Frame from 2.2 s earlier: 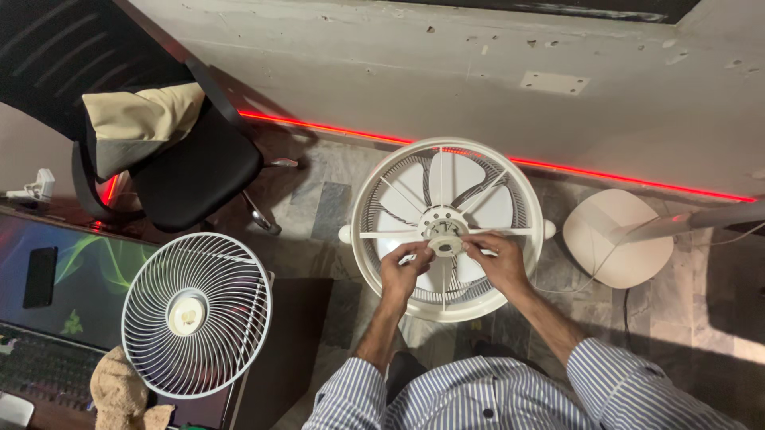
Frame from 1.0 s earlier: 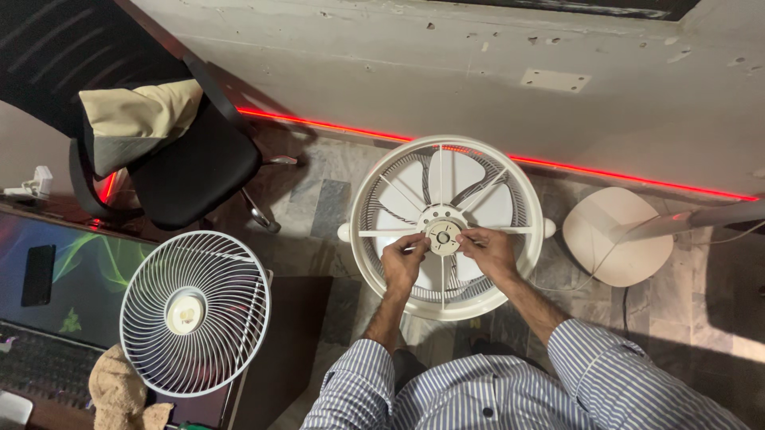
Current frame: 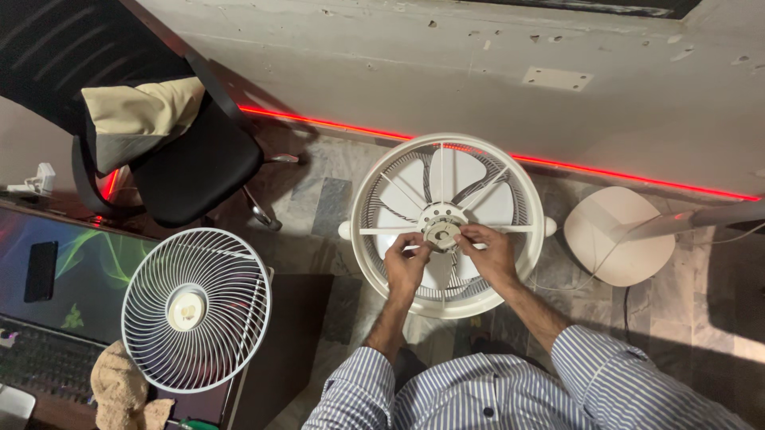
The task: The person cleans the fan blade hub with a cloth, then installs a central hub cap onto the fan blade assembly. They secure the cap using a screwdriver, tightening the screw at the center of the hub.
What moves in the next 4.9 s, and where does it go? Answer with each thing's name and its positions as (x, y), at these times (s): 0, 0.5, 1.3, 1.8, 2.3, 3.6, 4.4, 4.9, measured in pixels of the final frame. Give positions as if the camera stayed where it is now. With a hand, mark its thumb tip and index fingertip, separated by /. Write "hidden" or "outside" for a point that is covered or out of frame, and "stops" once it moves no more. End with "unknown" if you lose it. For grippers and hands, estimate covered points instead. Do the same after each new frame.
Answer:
round cream hub cap: (442, 235) (441, 251) (443, 236) (444, 236) (444, 236) (453, 231) (457, 229) (444, 235)
left hand: (428, 248)/(422, 242) (426, 254)/(423, 248) (428, 237)/(422, 234) (429, 236)/(422, 234) (430, 238)/(424, 235) (179, 328)/(174, 329) (185, 311)/(179, 313) (181, 302)/(174, 305)
right hand: (457, 243)/(460, 233) (459, 257)/(461, 250) (459, 236)/(459, 231) (459, 236)/(460, 229) (459, 235)/(459, 230) (469, 233)/(471, 225) (469, 232)/(472, 225) (459, 235)/(462, 229)

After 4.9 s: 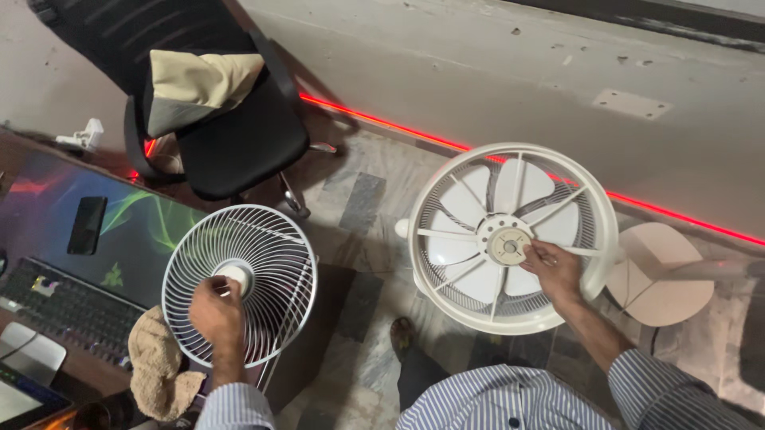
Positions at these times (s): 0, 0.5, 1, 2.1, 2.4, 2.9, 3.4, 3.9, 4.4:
left hand: (238, 279)/(229, 281) (482, 250)/(477, 241) (526, 244)/(527, 235) (530, 243)/(532, 233) (530, 242)/(533, 235) (531, 240)/(526, 231) (526, 242)/(515, 228) (525, 249)/(513, 240) (522, 245)/(505, 237)

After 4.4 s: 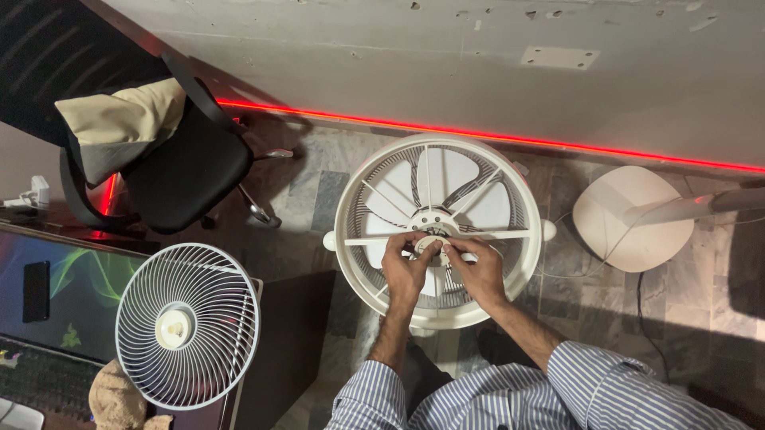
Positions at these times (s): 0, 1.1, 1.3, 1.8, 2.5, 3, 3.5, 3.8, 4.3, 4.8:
left hand: (437, 245)/(422, 239) (440, 241)/(437, 236) (440, 241)/(436, 235) (440, 241)/(438, 236) (440, 243)/(438, 238) (440, 245)/(439, 236) stops

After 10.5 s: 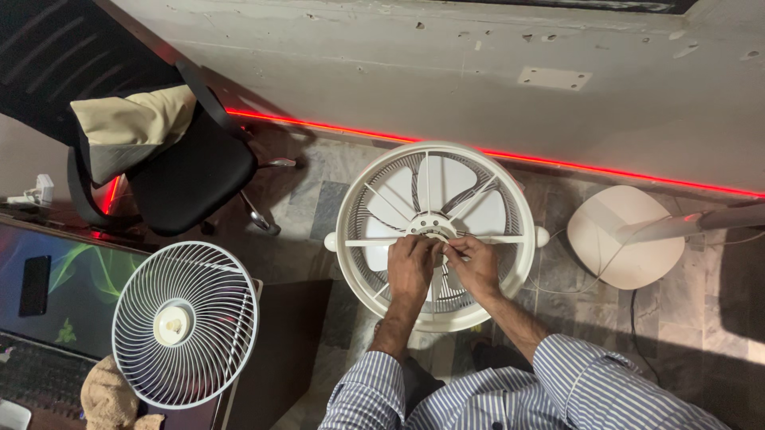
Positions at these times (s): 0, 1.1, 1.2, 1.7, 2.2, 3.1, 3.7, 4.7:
round cream hub cap: (435, 242) (434, 241) (434, 242) (435, 241) (435, 242) (434, 247) (450, 243) (455, 245)
left hand: (439, 247)/(435, 241) (441, 247)/(436, 240) (440, 246)/(436, 241) (441, 250)/(436, 239) (442, 247)/(435, 240) (338, 335)/(332, 327) (210, 384)/(206, 381) (187, 329)/(178, 332)
right hand: (446, 249)/(447, 244) (446, 249)/(449, 243) (445, 249)/(448, 244) (446, 248)/(449, 243) (447, 247)/(449, 243) (447, 247)/(452, 244) (465, 242)/(471, 237) (464, 241)/(474, 237)

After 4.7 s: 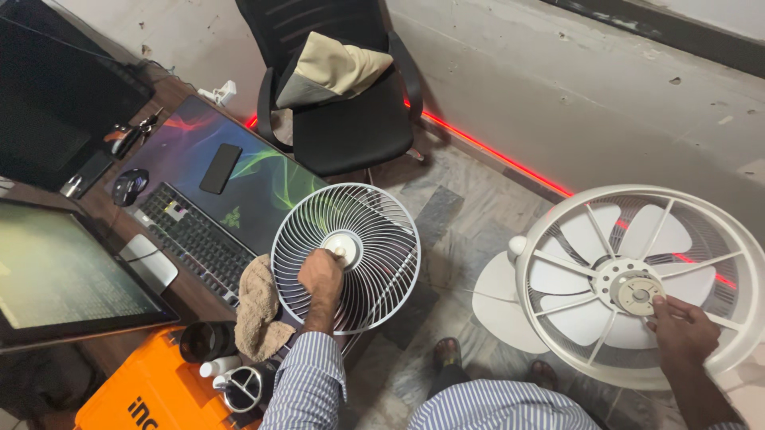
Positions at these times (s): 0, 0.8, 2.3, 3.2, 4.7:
round cream hub cap: (639, 295) (624, 292) (636, 289) (623, 289) (619, 287)
left hand: (344, 260)/(333, 259) (388, 257)/(381, 255) (625, 288)/(604, 284) (620, 287)/(604, 284) (614, 295)/(609, 288)
right hand: (657, 295)/(665, 296) (642, 300)/(647, 298) (654, 299)/(653, 288) (636, 294)/(644, 289) (632, 291)/(638, 292)

